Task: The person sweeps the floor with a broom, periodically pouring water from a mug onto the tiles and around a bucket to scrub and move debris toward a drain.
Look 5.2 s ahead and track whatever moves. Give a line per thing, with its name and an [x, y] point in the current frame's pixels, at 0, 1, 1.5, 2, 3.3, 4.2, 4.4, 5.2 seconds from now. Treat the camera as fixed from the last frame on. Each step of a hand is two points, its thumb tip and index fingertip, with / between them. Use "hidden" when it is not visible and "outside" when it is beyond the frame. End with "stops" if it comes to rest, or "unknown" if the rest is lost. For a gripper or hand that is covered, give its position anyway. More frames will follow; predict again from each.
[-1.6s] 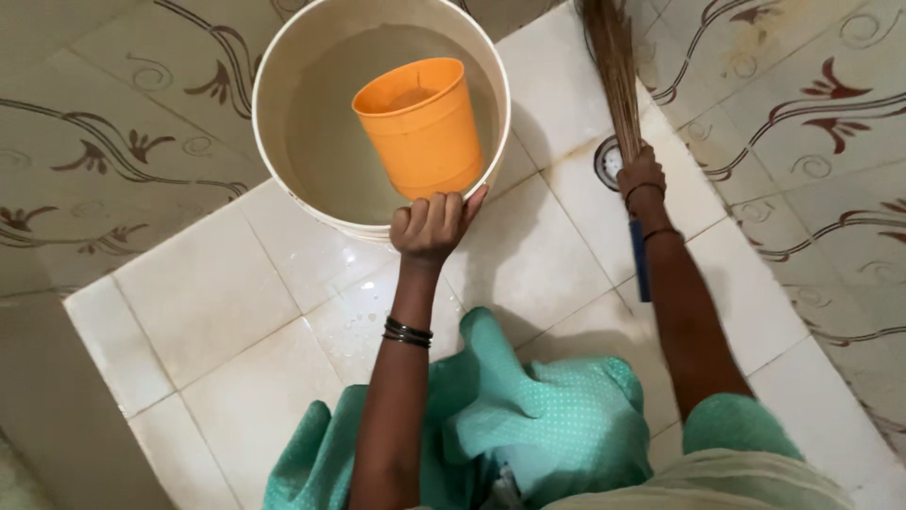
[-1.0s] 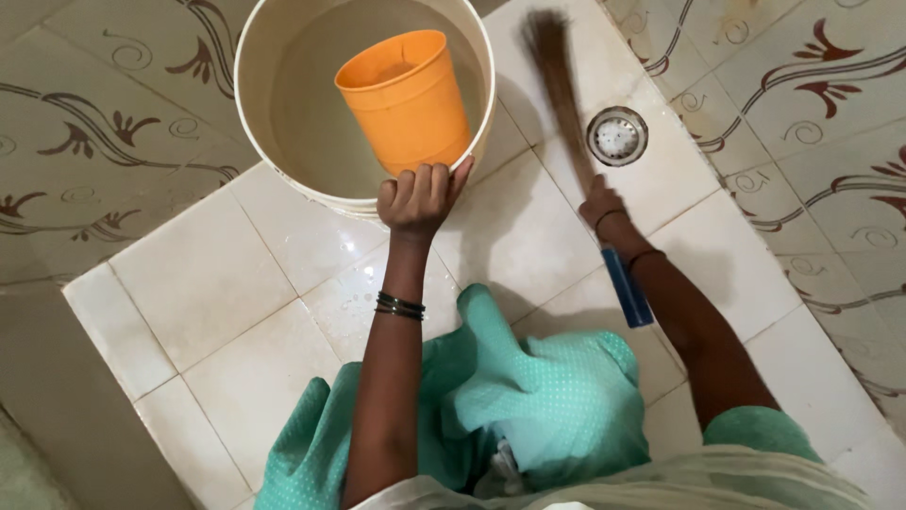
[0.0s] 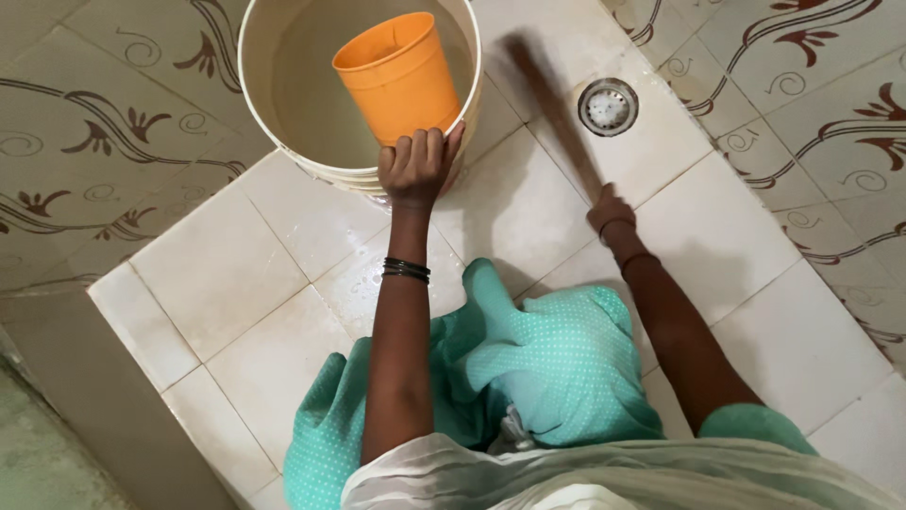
stick broom with blue handle: [583, 167] [586, 247] [687, 256] [783, 219] [735, 209] [732, 230] [733, 231] [746, 257]
left hand: [458, 117]/[430, 152] [466, 97]/[437, 123] [460, 96]/[442, 103] [507, 145]/[499, 111] [504, 169]/[494, 132] [507, 153]/[496, 124] [508, 153]/[499, 117] [515, 143]/[510, 111]
right hand: [593, 207]/[605, 186] [611, 274]/[624, 262] [692, 300]/[708, 282] [777, 259]/[802, 241] [747, 254]/[760, 237] [736, 271]/[747, 251] [737, 273]/[750, 253] [740, 291]/[755, 276]

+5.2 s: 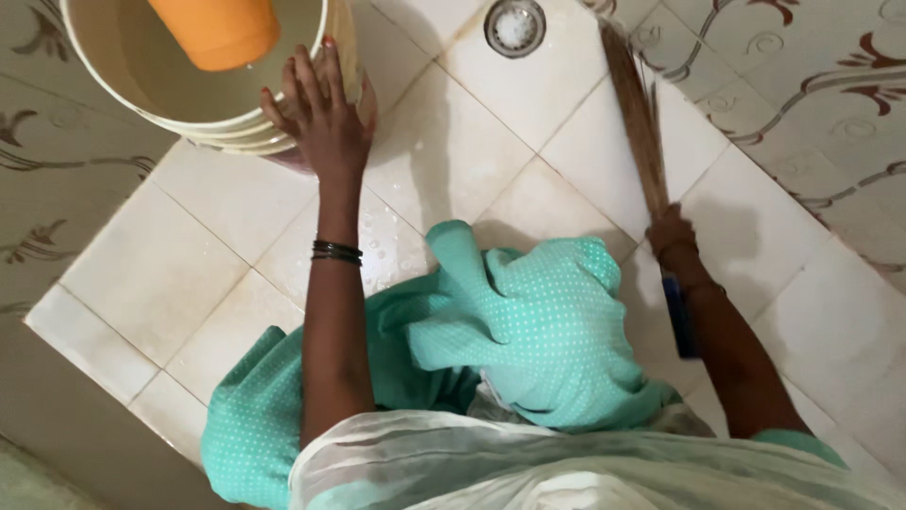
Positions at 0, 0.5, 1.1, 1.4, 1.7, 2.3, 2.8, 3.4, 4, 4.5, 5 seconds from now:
stick broom with blue handle: [655, 191] [669, 151] [662, 152] [663, 158] [662, 144] [660, 138] [664, 138] [663, 155] [659, 142] [664, 168] [640, 186]
left hand: [360, 84]/[327, 46] [370, 89]/[334, 38] [378, 100]/[340, 44] [367, 82]/[335, 32] [365, 70]/[333, 25] [369, 94]/[336, 51] [371, 89]/[339, 39] [366, 77]/[334, 33] [370, 78]/[335, 27] [368, 74]/[333, 22] [370, 67]/[335, 20]
right hand: [649, 228]/[665, 211] [677, 192]/[692, 173] [665, 186]/[683, 167] [664, 191]/[682, 173] [662, 185]/[679, 168] [664, 178]/[680, 160] [664, 185]/[685, 163] [667, 190]/[682, 173] [660, 189]/[675, 173] [664, 213]/[681, 201] [641, 217]/[658, 200]

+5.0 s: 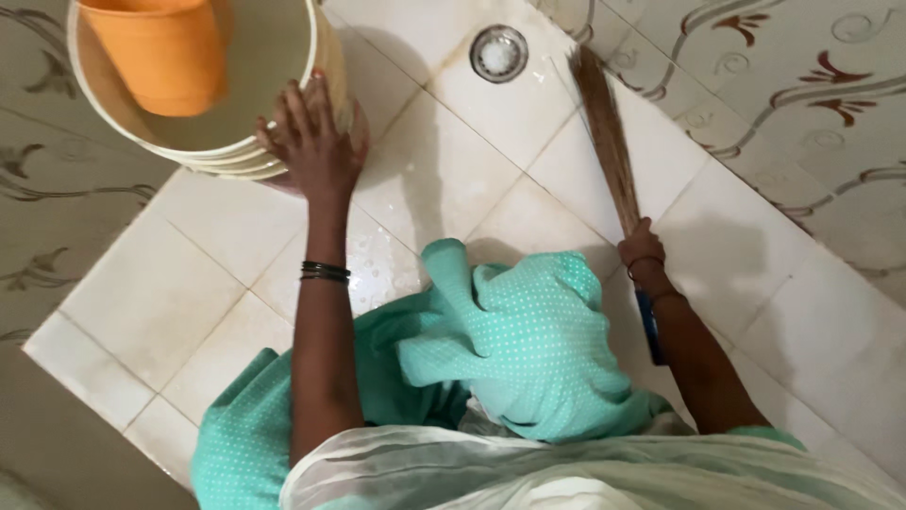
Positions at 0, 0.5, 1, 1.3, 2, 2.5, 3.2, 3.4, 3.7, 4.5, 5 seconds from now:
stick broom with blue handle: [626, 205] [603, 229] [583, 213] [593, 204] [624, 207] [566, 243] [544, 188] [571, 169] [563, 186] [598, 180] [667, 123]
orange plastic mug: [161, 50] [161, 50] [205, 27] [200, 49] [189, 163] [352, 245] [360, 252] [352, 255] [349, 255] [401, 170] [448, 121]
left hand: [351, 115]/[314, 77] [332, 79]/[307, 32] [243, 22]/outside [276, 51]/[274, 64] [237, 88]/[240, 71] [413, 180]/[421, 168] [387, 256]/[393, 245] [385, 258]/[393, 248] [385, 257]/[391, 248] [427, 161]/[430, 161] [457, 105]/[468, 98]
right hand: [628, 236]/[644, 218] [607, 265]/[619, 260] [606, 288]/[621, 285] [600, 275]/[615, 272] [614, 259]/[634, 252] [601, 258]/[618, 250] [570, 213]/[574, 196] [586, 199]/[591, 183] [584, 218]/[588, 199] [586, 229]/[612, 197] [658, 161]/[687, 106]

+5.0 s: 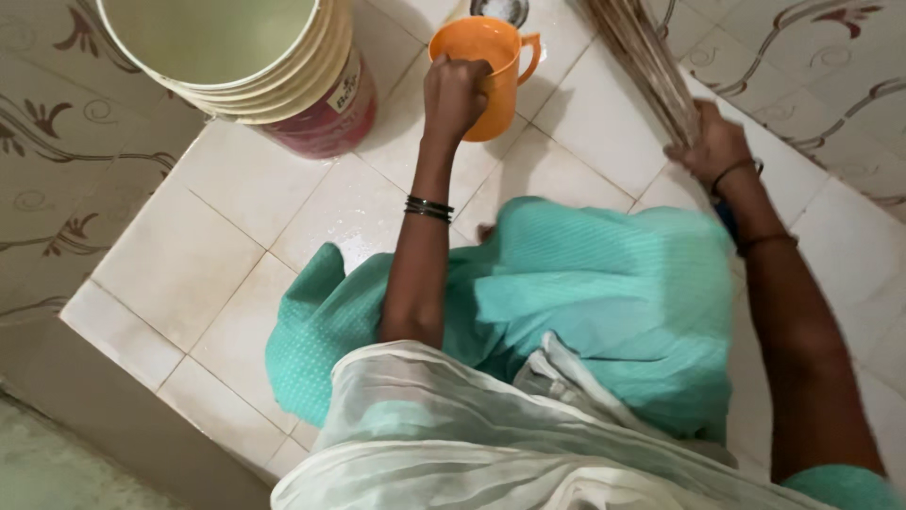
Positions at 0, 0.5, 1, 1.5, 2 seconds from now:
stick broom with blue handle: [677, 113] [656, 89] [621, 184] [624, 213] [625, 199]
orange plastic mug: [476, 74] [456, 141] [435, 149] stops
left hand: [476, 83]/[487, 77] [457, 168]/[463, 163] [434, 185]/[443, 176] stops
right hand: [667, 150]/[697, 98] [666, 125]/[683, 98] [630, 229]/[640, 205] [637, 248]/[647, 226] [642, 231]/[651, 211]

